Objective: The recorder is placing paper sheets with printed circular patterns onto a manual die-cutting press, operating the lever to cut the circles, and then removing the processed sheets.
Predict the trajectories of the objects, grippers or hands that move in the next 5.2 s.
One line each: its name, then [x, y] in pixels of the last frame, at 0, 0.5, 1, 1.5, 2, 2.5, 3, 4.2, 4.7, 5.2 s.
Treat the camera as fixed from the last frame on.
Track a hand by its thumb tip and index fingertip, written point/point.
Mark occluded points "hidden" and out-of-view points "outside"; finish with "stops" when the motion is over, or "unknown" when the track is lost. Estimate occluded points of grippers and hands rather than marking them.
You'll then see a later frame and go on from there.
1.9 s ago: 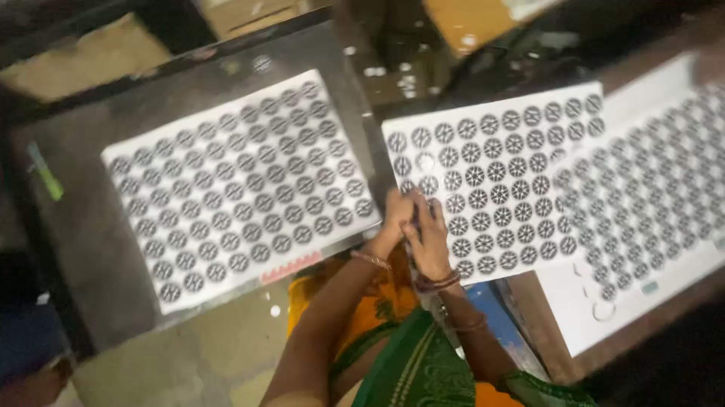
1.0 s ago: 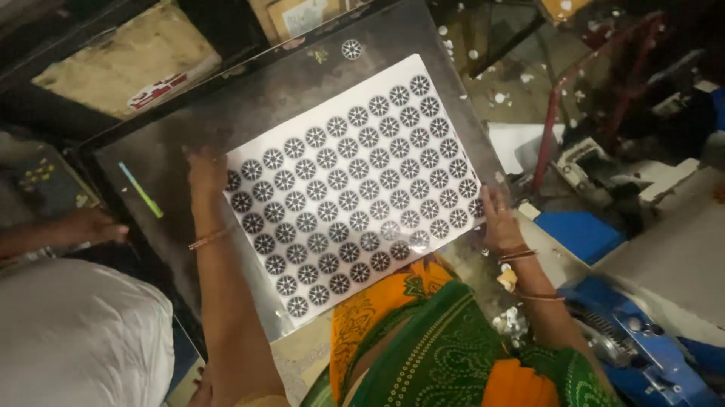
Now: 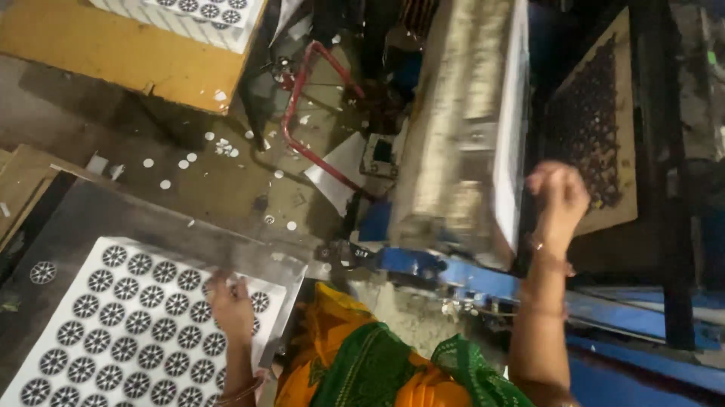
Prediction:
white sheet printed with black circles: [512, 130] [346, 170] [139, 372] [180, 354] [138, 366] [130, 370] [130, 370] hidden hidden hidden
white sheet printed with black circles: hidden [432, 111] [432, 111] [432, 111] [432, 111] [432, 111] [328, 188] [122, 406] [142, 369] [142, 369]
white sheet printed with black circles: hidden hidden hidden hidden hidden hidden [440, 111] hidden hidden [490, 148]
left hand: [244, 280]/[236, 270] [289, 227]/[294, 224] outside outside [54, 369]/[30, 374] [264, 274]/[252, 261] [278, 232]/[273, 229] outside [215, 305]/[198, 292] [333, 261]/[331, 245]
right hand: [550, 170]/[537, 174] [296, 275]/[300, 244] [234, 349]/[223, 332] [293, 305]/[278, 262] [312, 298]/[313, 275] [584, 139]/[563, 143] [295, 281]/[296, 248] [293, 309]/[285, 276] [434, 232]/[432, 236] [430, 163]/[454, 148]

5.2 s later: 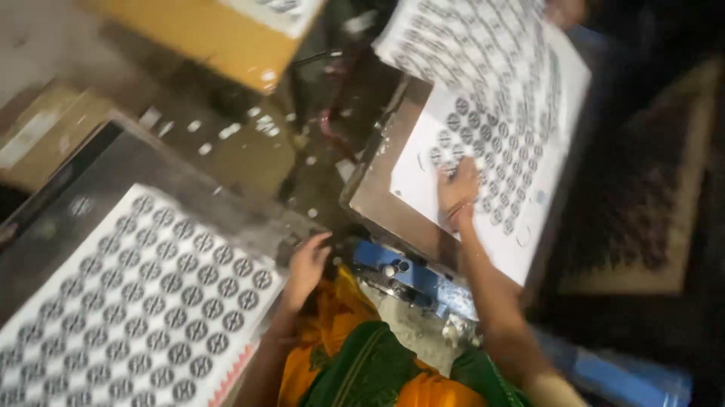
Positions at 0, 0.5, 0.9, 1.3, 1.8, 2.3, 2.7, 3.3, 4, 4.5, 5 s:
white sheet printed with black circles: [498, 164] [207, 234] [125, 351] [158, 323] [149, 312] [188, 268] [188, 268] hidden hidden hidden hidden
white sheet printed with black circles: [476, 51] [476, 51] [476, 51] [476, 51] [476, 51] [476, 51] [369, 171] [123, 359] [141, 353] [179, 281] [179, 281]
white sheet printed with black circles: hidden hidden hidden hidden hidden hidden [495, 109] hidden hidden hidden [469, 165]
left hand: [328, 249]/[329, 234] [122, 296]/[122, 306] [14, 402]/outside [30, 342]/[25, 340] [141, 296]/[121, 293] [298, 238]/[302, 234] [317, 211]/[316, 211] [41, 398]/[36, 399] [49, 342]/[24, 338] [263, 255]/[253, 242] [354, 231]/[353, 218]
right hand: [440, 172]/[466, 161] [266, 282]/[260, 266] [250, 323]/[242, 285] [305, 282]/[304, 241] [340, 270]/[345, 251] [585, 160]/[574, 163] [324, 251]/[336, 221] [264, 316]/[259, 296] [321, 293]/[322, 256] [529, 210]/[523, 214] [407, 181]/[434, 163]

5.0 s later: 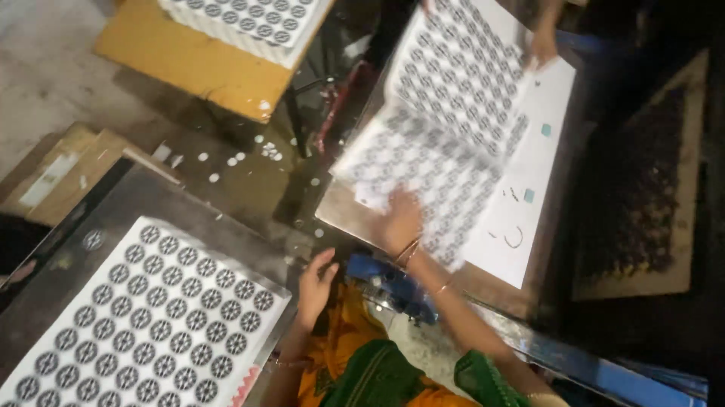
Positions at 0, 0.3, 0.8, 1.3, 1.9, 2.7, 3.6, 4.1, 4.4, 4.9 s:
white sheet printed with black circles: [431, 187] [296, 242] [151, 374] [167, 355] [196, 318] [196, 318] hidden hidden hidden hidden
white sheet printed with black circles: [464, 74] [464, 74] hidden hidden hidden [315, 237] outside [103, 406] [153, 384] [153, 384]
white sheet printed with black circles: hidden hidden hidden hidden hidden [475, 147] hidden hidden hidden [442, 216]
left hand: [330, 261]/[329, 248] [223, 289]/[215, 291] outside [40, 403]/[31, 397] [241, 310]/[227, 297] [255, 276]/[244, 276] outside [153, 341]/[127, 335] [259, 295]/[246, 278] [363, 267]/[360, 254]
right hand: [379, 206]/[402, 186] [288, 305]/[286, 276] [262, 336]/[254, 307] [304, 314]/[295, 278] [465, 259]/[456, 262] [303, 312]/[300, 287] [311, 320]/[302, 280] [357, 298]/[357, 283] [555, 233]/[545, 234] [394, 228]/[410, 208]

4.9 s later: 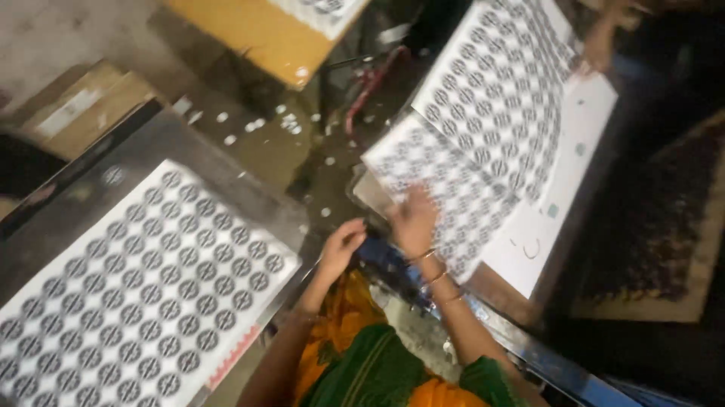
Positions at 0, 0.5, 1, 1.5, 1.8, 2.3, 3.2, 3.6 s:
white sheet printed with black circles: [444, 198] [153, 276] [127, 329] [155, 313] [146, 308] [155, 266] hidden hidden
white sheet printed with black circles: [498, 96] [498, 96] [498, 96] [498, 96] [498, 96] [498, 96] [139, 301] [146, 293]
left hand: [357, 237]/[356, 224] [62, 319]/[64, 317] [2, 355]/outside [26, 318]/outside [165, 263]/[148, 251] [293, 236]/[288, 225] [67, 362]/[53, 369] [42, 320]/[21, 310]
right hand: [394, 204]/[413, 187] [265, 269]/[264, 255] [284, 295]/[270, 246] [306, 277]/[306, 244] [380, 243]/[380, 244] [553, 164]/[553, 163] [268, 287]/[267, 264] [312, 293]/[298, 237]

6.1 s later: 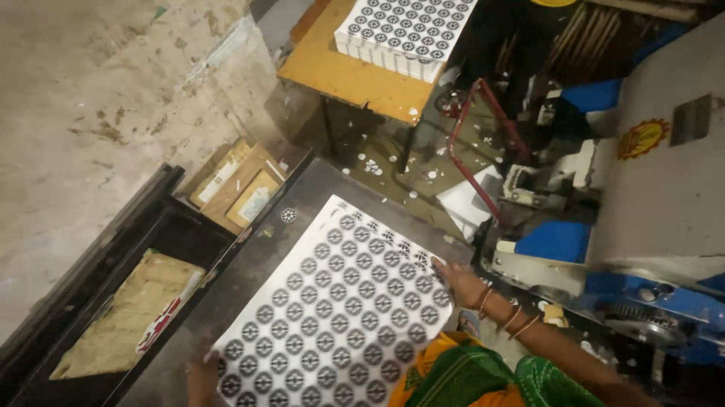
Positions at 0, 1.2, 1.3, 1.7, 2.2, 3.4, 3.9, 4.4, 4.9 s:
white sheet printed with black circles: [328, 317] [331, 275] [331, 275] [331, 275] hidden hidden hidden hidden hidden
white sheet printed with black circles: hidden [665, 142] [631, 160] [421, 240] [324, 306] [333, 282] [333, 282] hidden hidden
white sheet printed with black circles: hidden [638, 42] [638, 42] [638, 42] hidden hidden [520, 162] [326, 317] [334, 319]
left hand: [215, 366]/[212, 353] [444, 241]/[436, 229] [453, 243]/[448, 231] [322, 290]/[317, 277] unknown
right hand: [456, 303]/[436, 259] [624, 159]/[627, 152] [549, 176]/[573, 165] [439, 274]/[429, 256] [422, 312]/[397, 264] outside [467, 232]/[465, 220] [408, 297]/[398, 277] [445, 284]/[429, 251]

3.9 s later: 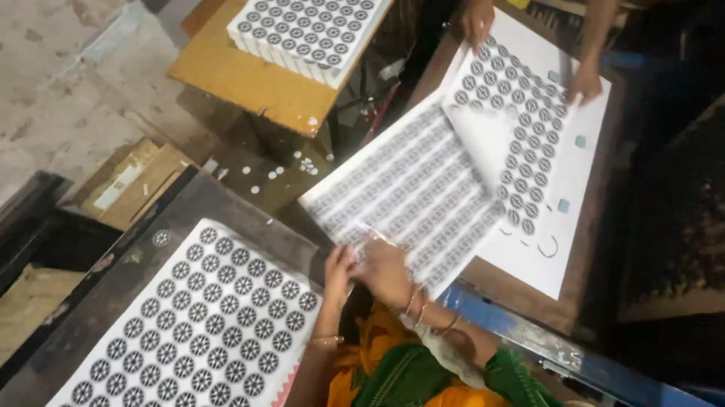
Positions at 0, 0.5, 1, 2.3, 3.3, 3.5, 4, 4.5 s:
white sheet printed with black circles: [408, 203] [198, 363] [206, 365] [193, 334] hidden hidden hidden hidden
white sheet printed with black circles: [515, 124] [515, 124] hidden [507, 196] [222, 359] [233, 350] [214, 332] [199, 318]
left hand: [348, 255]/[345, 248] outside [103, 405]/[79, 405] [367, 259]/[363, 244] [109, 381]/[80, 374] [127, 371]/[119, 360] [169, 320]/[155, 314] [329, 259]/[321, 243]
right hand: [364, 267]/[363, 254] [300, 334]/[292, 312] [343, 318]/[329, 283] [457, 199]/[482, 186] [352, 314]/[330, 276] [360, 311]/[344, 271] [409, 269]/[409, 262] [637, 186]/[629, 194]

